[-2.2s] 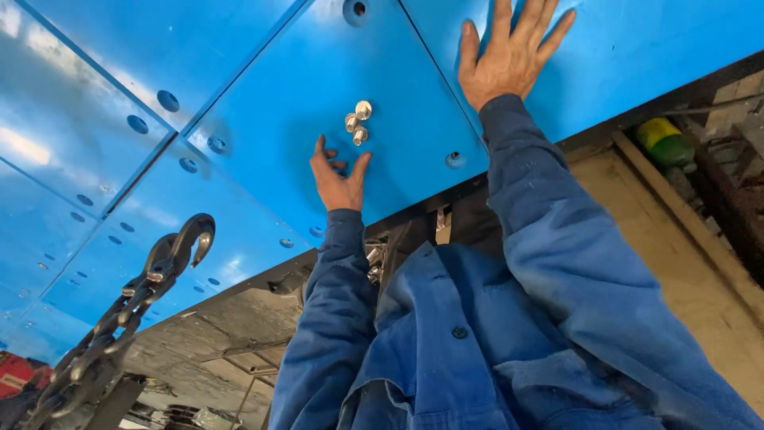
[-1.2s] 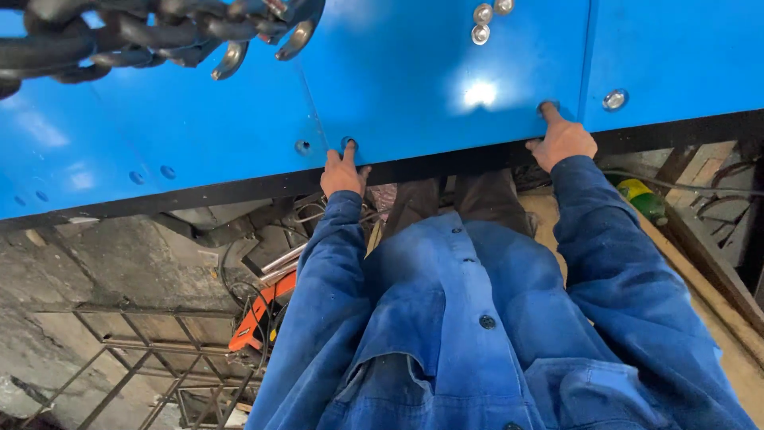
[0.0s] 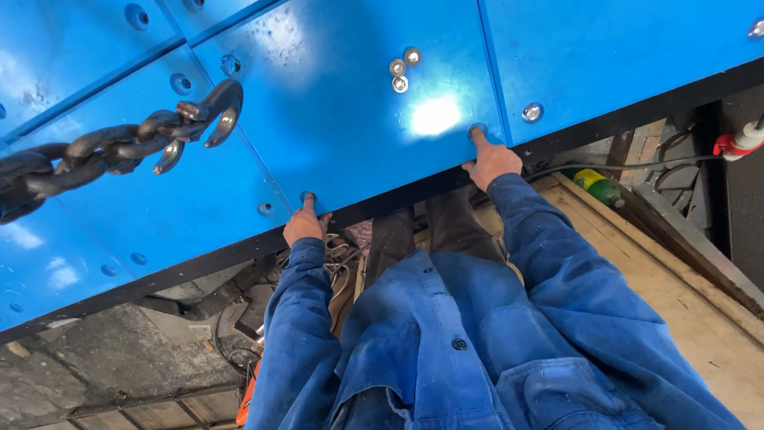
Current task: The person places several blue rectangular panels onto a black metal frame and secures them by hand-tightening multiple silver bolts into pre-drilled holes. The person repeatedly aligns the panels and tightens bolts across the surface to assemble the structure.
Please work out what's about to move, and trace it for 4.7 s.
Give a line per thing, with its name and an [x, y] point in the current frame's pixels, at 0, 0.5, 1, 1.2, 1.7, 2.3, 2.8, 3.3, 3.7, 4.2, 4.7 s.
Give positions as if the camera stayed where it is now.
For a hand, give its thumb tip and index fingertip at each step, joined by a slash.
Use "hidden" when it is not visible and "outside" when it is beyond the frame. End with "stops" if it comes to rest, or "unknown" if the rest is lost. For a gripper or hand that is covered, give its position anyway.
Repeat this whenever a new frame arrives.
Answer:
blue rectangular panel: [361, 81] [365, 91] [361, 93] [361, 91] [368, 93] [378, 98] [366, 98] [356, 95] stops
silver bolt: [400, 85] [400, 85] [400, 85] [400, 85] [400, 85] [400, 85] [400, 85] [400, 85] [400, 85] [394, 86] [449, 46]
left hand: [330, 215]/[308, 193] [330, 214]/[309, 193] [330, 213]/[308, 193] [329, 214]/[308, 194] [331, 216]/[310, 195] [313, 191]/[295, 182] [232, 62]/[207, 49] [217, 84]/[213, 95] [283, 231]/[274, 230] [325, 39]/[285, 24] [322, 27]/[285, 14]
right hand: [467, 167]/[476, 128] [463, 165]/[476, 126] [464, 166]/[476, 128] [465, 164]/[477, 127] [464, 168]/[475, 128] [452, 169]/[478, 137] [451, 166]/[475, 134] [449, 168]/[472, 136] [451, 164]/[471, 136] [391, 87]/[399, 73] [447, 41]/[450, 25]

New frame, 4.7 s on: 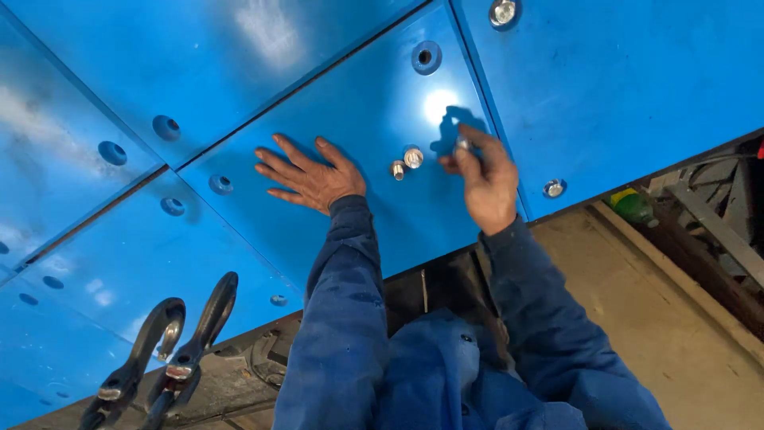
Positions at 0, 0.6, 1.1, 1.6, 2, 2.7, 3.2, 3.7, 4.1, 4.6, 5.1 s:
silver bolt: [462, 143] [424, 61] [420, 59] [421, 57] [424, 56] [421, 58] stops
right hand: [461, 153]/[462, 133] [425, 78]/[419, 49] [423, 68]/[419, 52] [410, 77]/[425, 43] [420, 71]/[431, 47] [424, 73]/[427, 55] [419, 79]/[427, 47] [420, 71]/[427, 60] [418, 72]/[434, 53] [420, 71]/[427, 52] [421, 78]/[423, 56]

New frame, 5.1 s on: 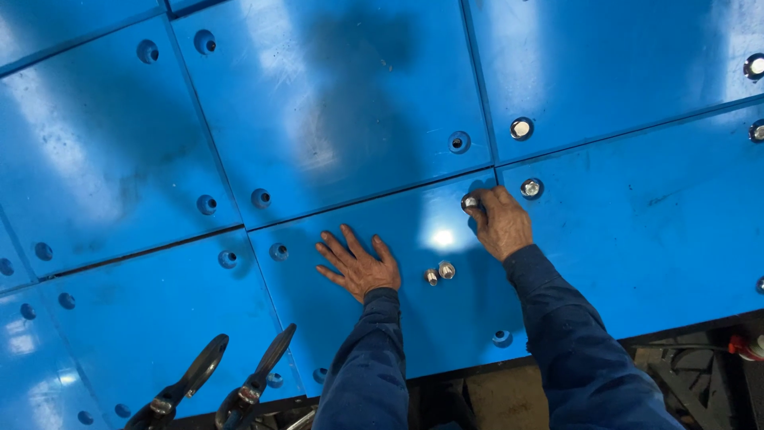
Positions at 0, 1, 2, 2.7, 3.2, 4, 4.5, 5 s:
silver bolt: [446, 270] [446, 270] [445, 268] [512, 359] [514, 349] [488, 355] [473, 358] [497, 360]
right hand: [467, 214]/[471, 200] [471, 212]/[477, 203] [446, 276]/[448, 263] [511, 361]/[514, 349] [513, 355]/[524, 346] [487, 369]/[486, 351] [479, 368]/[483, 354] [496, 370]/[510, 359]

